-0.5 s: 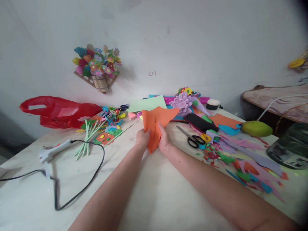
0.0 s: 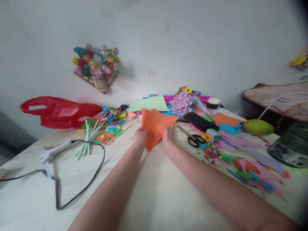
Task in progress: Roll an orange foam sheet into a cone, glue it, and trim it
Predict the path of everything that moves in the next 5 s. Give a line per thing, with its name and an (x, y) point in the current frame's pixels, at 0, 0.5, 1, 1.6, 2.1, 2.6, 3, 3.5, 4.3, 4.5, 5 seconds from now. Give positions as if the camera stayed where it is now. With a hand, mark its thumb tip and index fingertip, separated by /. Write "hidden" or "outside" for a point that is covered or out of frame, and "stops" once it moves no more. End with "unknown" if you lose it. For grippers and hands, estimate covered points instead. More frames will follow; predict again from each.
orange foam sheet: (154, 126) (155, 123) (156, 122) (157, 122) (158, 122) (158, 120) (158, 120) (156, 120) (156, 127) (156, 127) (154, 125)

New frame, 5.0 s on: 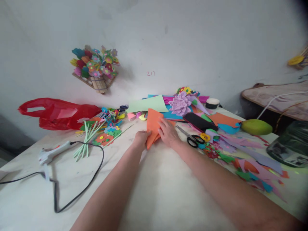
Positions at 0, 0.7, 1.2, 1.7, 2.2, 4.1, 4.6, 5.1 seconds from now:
orange foam sheet: (154, 126) (149, 122) (150, 123) (146, 125) (147, 124) (121, 119) (123, 119) (129, 121)
left hand: (152, 131)/(152, 132) (147, 126)/(147, 127) (146, 133)/(145, 133) (141, 133)/(144, 131) (144, 128)/(145, 128) (115, 129)/(126, 127) (115, 130)/(127, 126) (120, 130)/(128, 126)
right hand: (159, 128)/(158, 123) (153, 132)/(152, 135) (154, 138)/(147, 132) (145, 141)/(147, 141) (140, 141)/(139, 146) (130, 153)/(132, 156) (134, 149)/(136, 149) (138, 150)/(138, 151)

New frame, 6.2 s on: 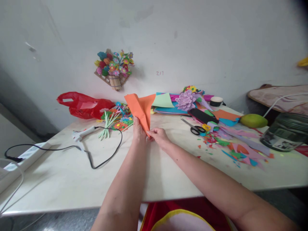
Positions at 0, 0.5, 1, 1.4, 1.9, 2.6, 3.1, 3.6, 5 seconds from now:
orange foam sheet: (141, 110) (143, 108) (142, 105) (143, 109) (143, 113) (148, 111) (146, 119) (147, 113) (143, 116)
right hand: (147, 132)/(149, 135) (145, 132)/(149, 135) (145, 131)/(149, 133) (150, 135)/(153, 136) (160, 136)/(164, 136) (157, 133)/(158, 135) (162, 137)/(164, 137) (162, 133)/(164, 135) (163, 136)/(165, 137)

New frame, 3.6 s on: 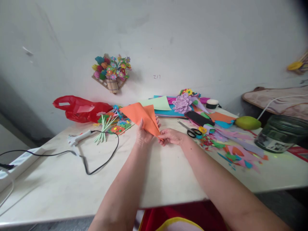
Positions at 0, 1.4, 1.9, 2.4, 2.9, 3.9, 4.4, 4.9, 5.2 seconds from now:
orange foam sheet: (143, 116) (140, 120) (139, 112) (138, 112) (138, 112) (137, 115) (136, 113) (134, 110) (132, 111)
left hand: (142, 119)/(151, 117) (130, 121)/(134, 117) (140, 118)/(148, 117) (139, 118)/(148, 117) (142, 118)/(149, 119) (137, 117)/(144, 117) (136, 116)/(144, 117) (140, 116)/(145, 117) (140, 116)/(143, 117)

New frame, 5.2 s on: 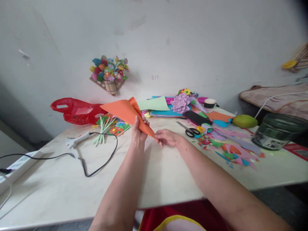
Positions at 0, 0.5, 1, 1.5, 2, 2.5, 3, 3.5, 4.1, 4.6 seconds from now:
orange foam sheet: (130, 112) (130, 112) (130, 109) (135, 105) (135, 106) (136, 107) (127, 111) (126, 111) (128, 108) (131, 106)
left hand: (138, 117)/(141, 118) (141, 116)/(143, 117) (143, 117)/(144, 117) (150, 118)/(149, 118) (149, 119)/(149, 117) (149, 121)/(149, 120) (140, 117)/(141, 117) (139, 117)/(140, 117) (141, 118)/(142, 118) (145, 116)/(146, 118)
right hand: (154, 137)/(156, 138) (149, 138)/(150, 137) (148, 137)/(150, 137) (148, 135)/(150, 132) (149, 136)/(149, 133) (149, 136)/(147, 132) (152, 133)/(152, 130) (149, 136)/(149, 134) (147, 138)/(149, 137) (146, 133)/(149, 134)

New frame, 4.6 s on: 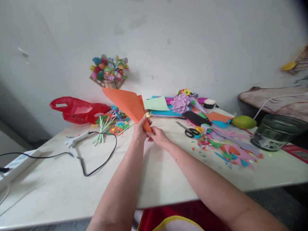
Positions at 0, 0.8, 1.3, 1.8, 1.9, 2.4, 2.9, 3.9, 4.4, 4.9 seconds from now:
orange foam sheet: (130, 106) (131, 108) (133, 109) (135, 113) (136, 116) (139, 114) (158, 122) (153, 124) (156, 130) (153, 133)
left hand: (145, 116)/(146, 118) (143, 117)/(147, 118) (139, 116)/(146, 119) (144, 116)/(146, 118) (145, 116)/(145, 118) (143, 120)/(146, 119) (157, 127)/(162, 129) (154, 127)/(154, 129) (157, 134)/(152, 126) (154, 135)/(149, 129)
right hand: (146, 133)/(148, 133) (147, 127)/(147, 128) (148, 127)/(150, 133) (153, 127)/(152, 121) (154, 129)/(150, 122) (150, 133)/(148, 123) (161, 119)/(161, 125) (164, 121)/(164, 120) (161, 129)/(156, 124) (155, 133)/(152, 129)

